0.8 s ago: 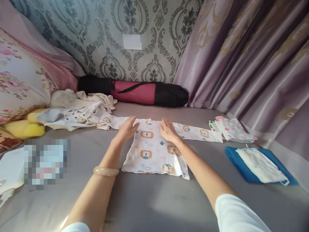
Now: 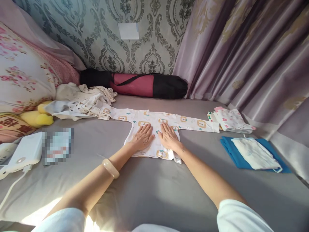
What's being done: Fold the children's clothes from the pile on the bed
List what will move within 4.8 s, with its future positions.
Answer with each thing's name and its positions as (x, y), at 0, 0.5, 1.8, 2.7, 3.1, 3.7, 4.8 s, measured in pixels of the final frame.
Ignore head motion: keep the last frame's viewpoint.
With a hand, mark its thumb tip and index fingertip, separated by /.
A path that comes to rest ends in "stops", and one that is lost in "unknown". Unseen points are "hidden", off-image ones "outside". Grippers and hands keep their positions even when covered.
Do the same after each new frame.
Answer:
left hand: (154, 135)/(153, 127) (152, 146)/(151, 136) (125, 147)/(121, 145) (150, 153)/(147, 158) (149, 133)/(143, 125) (133, 126)/(132, 129) (145, 129)/(144, 125)
right hand: (159, 132)/(161, 124) (156, 144)/(157, 134) (190, 159)/(178, 157) (187, 156)/(180, 162) (162, 137)/(164, 128) (167, 136)/(170, 128) (170, 134)/(168, 128)

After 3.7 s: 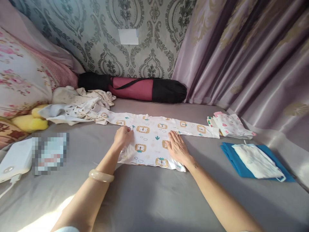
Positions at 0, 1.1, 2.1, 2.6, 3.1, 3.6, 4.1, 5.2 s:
left hand: (131, 131)/(130, 134) (144, 135)/(143, 130) (180, 143)/(177, 134) (178, 143)/(178, 135) (163, 136)/(163, 129) (139, 129)/(138, 126) (137, 128)/(137, 125) (139, 120)/(137, 118)

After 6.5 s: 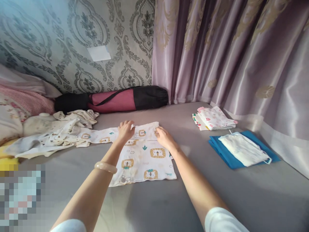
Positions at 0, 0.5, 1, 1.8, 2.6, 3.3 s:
left hand: (134, 128)/(134, 125) (159, 124)/(156, 125) (162, 122)/(159, 125) (142, 133)/(141, 131) (139, 136)/(132, 131) (137, 135)/(130, 130)
right hand: (160, 133)/(155, 131) (162, 140)/(157, 136) (164, 137)/(159, 135) (158, 130)/(154, 130) (149, 134)/(154, 127) (157, 128)/(163, 123)

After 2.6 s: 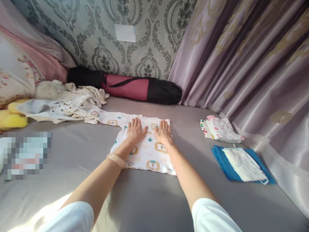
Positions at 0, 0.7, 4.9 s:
left hand: (146, 127)/(139, 120) (144, 126)/(137, 119) (109, 97)/(108, 95)
right hand: (156, 127)/(161, 122) (165, 124)/(171, 121) (144, 118)/(143, 117)

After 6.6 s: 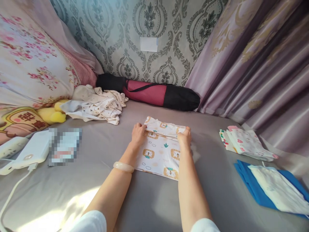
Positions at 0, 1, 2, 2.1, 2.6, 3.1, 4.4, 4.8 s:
left hand: (143, 131)/(147, 128) (139, 131)/(144, 127) (138, 126)/(143, 123) (139, 125)/(143, 119) (147, 127)/(150, 121) unknown
right hand: (180, 133)/(185, 127) (148, 116)/(147, 116) (153, 117)/(152, 113) (148, 123)/(150, 117) (151, 127)/(155, 122) (163, 132)/(168, 126) (166, 133)/(169, 127) (176, 130)/(179, 124)

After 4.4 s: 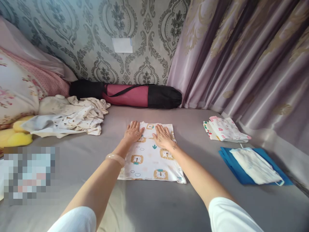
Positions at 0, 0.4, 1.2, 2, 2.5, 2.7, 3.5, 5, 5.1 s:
white lion-print baby shirt: (151, 150) (152, 149) (150, 149) (150, 151) (151, 142) (152, 140) (152, 134) stops
left hand: (143, 128)/(138, 123) (144, 127)/(139, 120) (119, 159)/(117, 157) (113, 173)/(121, 167) (123, 148)/(123, 147) (127, 136)/(126, 136) (129, 124)/(131, 121) (132, 131)/(128, 135) (133, 131)/(129, 134)
right hand: (153, 134)/(156, 126) (163, 129)/(165, 122) (183, 160)/(180, 158) (182, 179)/(177, 181) (183, 152)/(181, 155) (180, 140)/(180, 141) (176, 124)/(174, 124) (170, 133)/(174, 136) (170, 133)/(174, 136)

